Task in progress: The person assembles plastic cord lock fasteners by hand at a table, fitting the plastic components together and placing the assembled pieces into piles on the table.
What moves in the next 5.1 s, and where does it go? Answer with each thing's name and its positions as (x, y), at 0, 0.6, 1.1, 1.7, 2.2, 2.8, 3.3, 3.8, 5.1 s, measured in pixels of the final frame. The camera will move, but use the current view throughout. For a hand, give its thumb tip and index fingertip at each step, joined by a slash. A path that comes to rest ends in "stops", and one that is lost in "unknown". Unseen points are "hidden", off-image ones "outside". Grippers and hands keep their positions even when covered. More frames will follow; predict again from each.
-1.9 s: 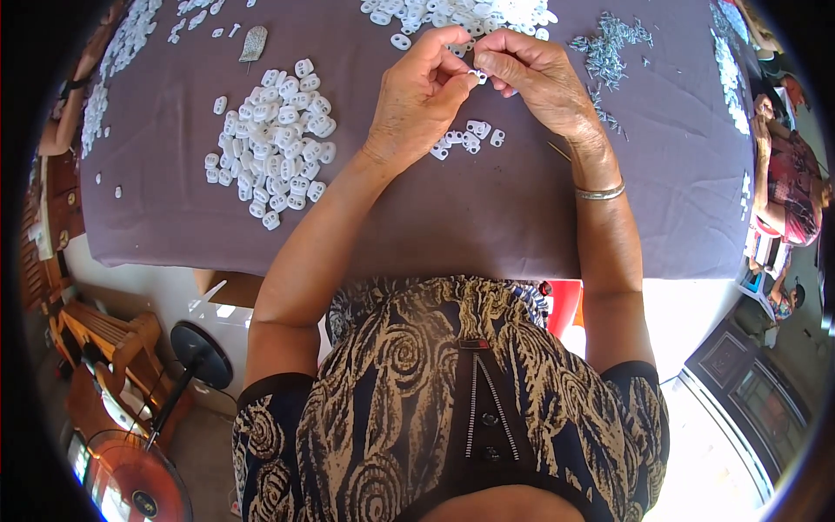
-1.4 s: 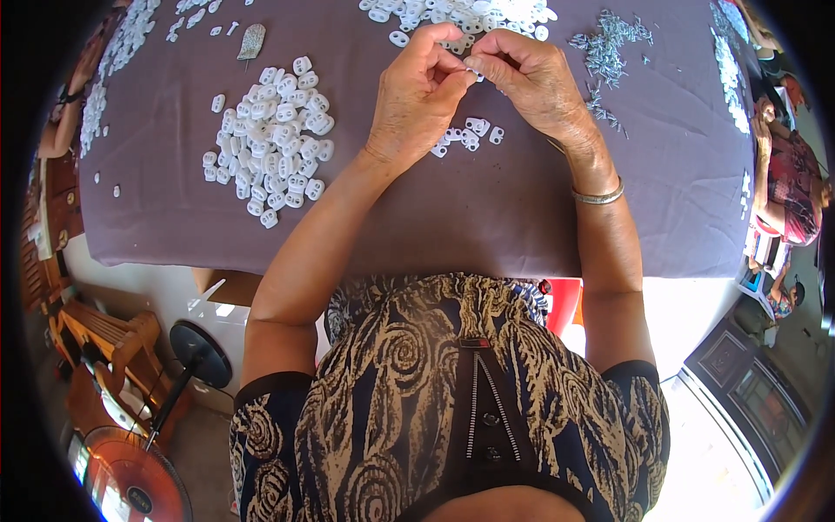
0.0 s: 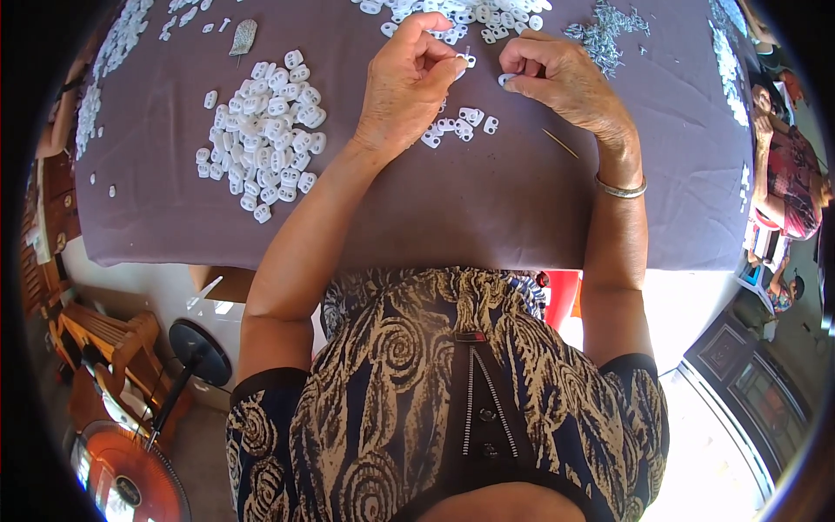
white oval cord lock housing: (506, 81) (501, 45) (491, 37) (477, 45) (471, 49) (467, 57) (471, 62) (467, 65) (447, 62)
right hand: (510, 82)/(515, 71) (505, 50)/(505, 37) (500, 43)/(499, 40) (487, 42)/(480, 39) (481, 48)/(474, 46) (477, 62)/(475, 57) (466, 80)/(475, 57) (457, 79)/(468, 56) (438, 83)/(467, 77)

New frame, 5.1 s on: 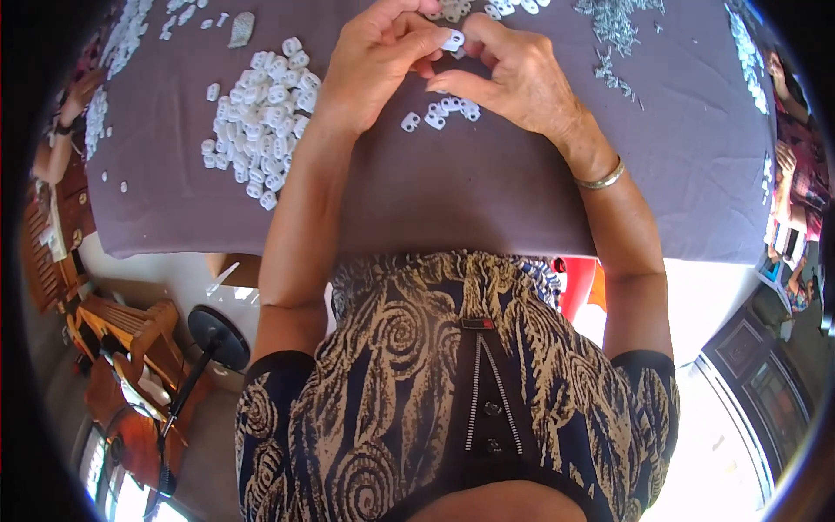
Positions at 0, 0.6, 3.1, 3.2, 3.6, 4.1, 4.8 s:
white oval cord lock housing: (451, 40) (228, 99) hidden hidden hidden hidden hidden
left hand: (438, 38)/(447, 18) (258, 72)/(253, 61) (469, 33)/(477, 19) (470, 32)/(478, 19) (473, 35)/(479, 23) (478, 34)/(477, 13) (468, 33)/(469, 20)
right hand: (443, 62)/(474, 55) (470, 25)/(467, 7) (494, 26)/(482, 26) (496, 24)/(483, 26) (498, 29)/(485, 31) (493, 37)/(495, 29) (496, 39)/(493, 25)

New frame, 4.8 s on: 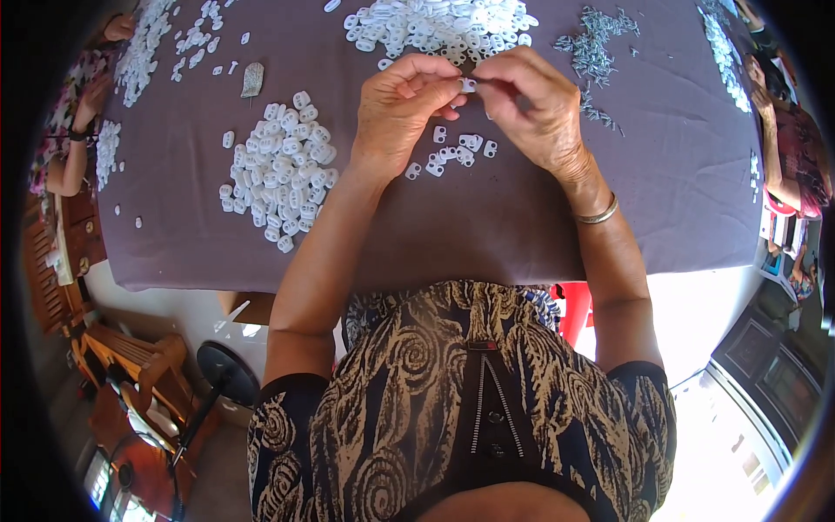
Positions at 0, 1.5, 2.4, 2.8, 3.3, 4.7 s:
white two-hole cord lock plunger: (467, 86) (450, 79) (459, 79) (463, 81) (463, 83) (457, 79)
left hand: (456, 84)/(457, 71) (448, 81)/(441, 63) (457, 81)/(448, 61) (461, 84)/(448, 60) (461, 84)/(446, 58) (455, 81)/(441, 58)
right hand: (482, 87)/(479, 75) (632, 125)/(633, 119) (467, 57)/(457, 55) (462, 59)/(454, 60) (459, 65)/(454, 63) (506, 58)/(505, 54)

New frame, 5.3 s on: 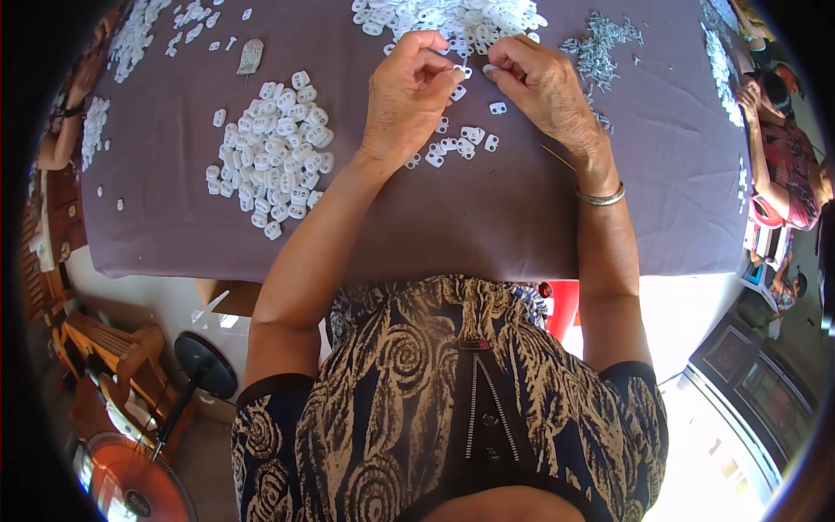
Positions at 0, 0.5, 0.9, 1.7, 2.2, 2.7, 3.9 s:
white oval cord lock housing: (491, 69) (476, 59) (475, 61) (465, 68) (474, 66) (468, 74) (451, 67)
left hand: (462, 74)/(449, 49) (464, 82)/(458, 51) (465, 84)/(459, 53) (463, 79)/(456, 46) (461, 68)/(466, 51) (460, 69)/(464, 53) (447, 58)/(456, 45)
right hand: (495, 72)/(497, 60) (486, 53)/(476, 48) (483, 55)/(475, 49) (473, 67)/(468, 61) (468, 84)/(470, 60) (458, 90)/(458, 58) (451, 87)/(475, 74)

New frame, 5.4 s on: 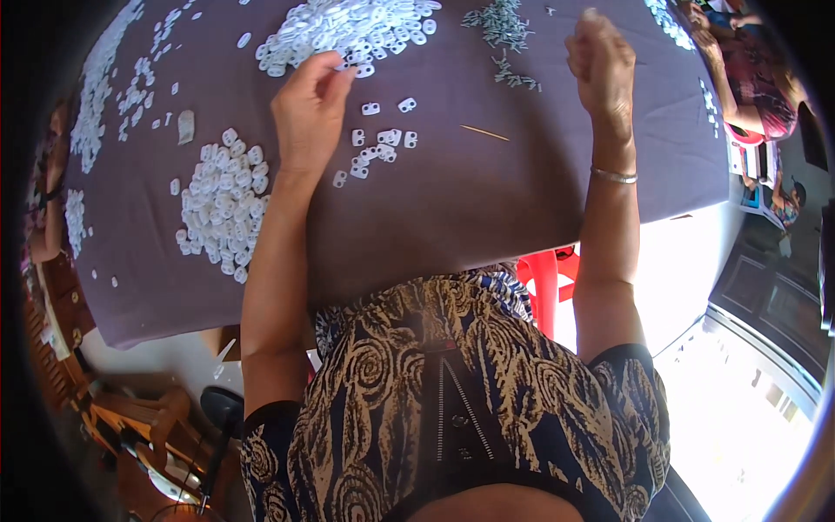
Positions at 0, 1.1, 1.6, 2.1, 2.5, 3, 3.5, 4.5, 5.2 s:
white two-hole cord lock plunger: (407, 104) (407, 104) (407, 104) (412, 108) (405, 82) (395, 79) (389, 78) stops
small metal spring: hidden hidden hidden hidden hidden hidden hidden (464, 78) (415, 53)
left hand: (352, 72)/(339, 60) (337, 57)/(347, 56) (307, 53)/(332, 86) (303, 53)/(334, 84) (377, 87)/(352, 53) (391, 89)/(386, 50) (387, 85)/(380, 54) (376, 78)/(367, 51) (382, 80)/(371, 51)
right hand: (603, 15)/(590, 45) (482, 61)/(489, 63) (465, 77)/(465, 71) (418, 104)/(414, 94) (406, 75)/(399, 68) (407, 75)/(402, 78) (400, 77)/(395, 80) (469, 78)/(472, 74) (424, 48)/(416, 47)

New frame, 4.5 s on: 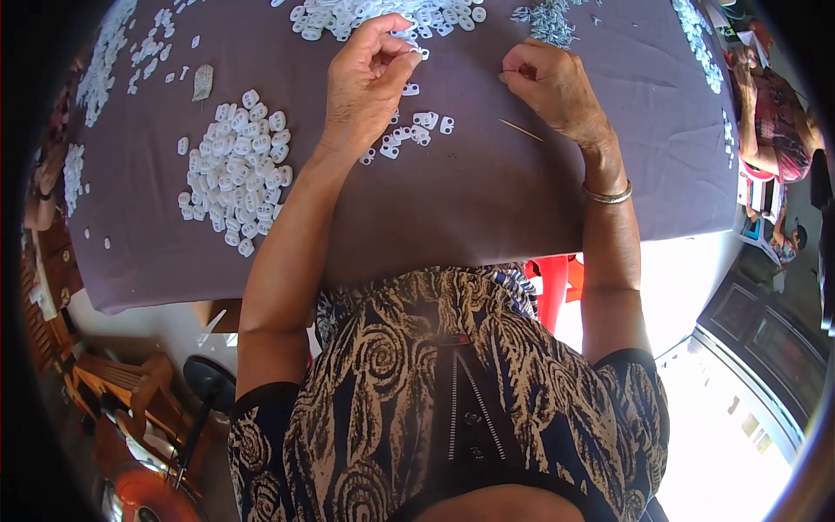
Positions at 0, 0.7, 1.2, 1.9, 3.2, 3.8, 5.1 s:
white two-hole cord lock plunger: (420, 54) (427, 55) (431, 58) (423, 56) (375, 37) (378, 34) (420, 55)
small metal spring: (505, 72) (462, 38) (428, 45) (421, 50) hidden hidden (421, 44)
white oval cord lock housing: hidden hidden hidden hidden (406, 47) (410, 51) (421, 28)
left hand: (417, 57)/(412, 28) (424, 60)/(416, 28) (427, 61)/(422, 27) (425, 56)/(408, 25) (374, 33)/(363, 20) (372, 31)/(363, 15) (412, 56)/(403, 19)
right hand: (510, 73)/(514, 69) (473, 35)/(464, 32) (436, 41)/(429, 39) (426, 44)/(422, 42) (465, 30)/(468, 25) (418, 51)/(418, 44) (433, 23)/(428, 22)

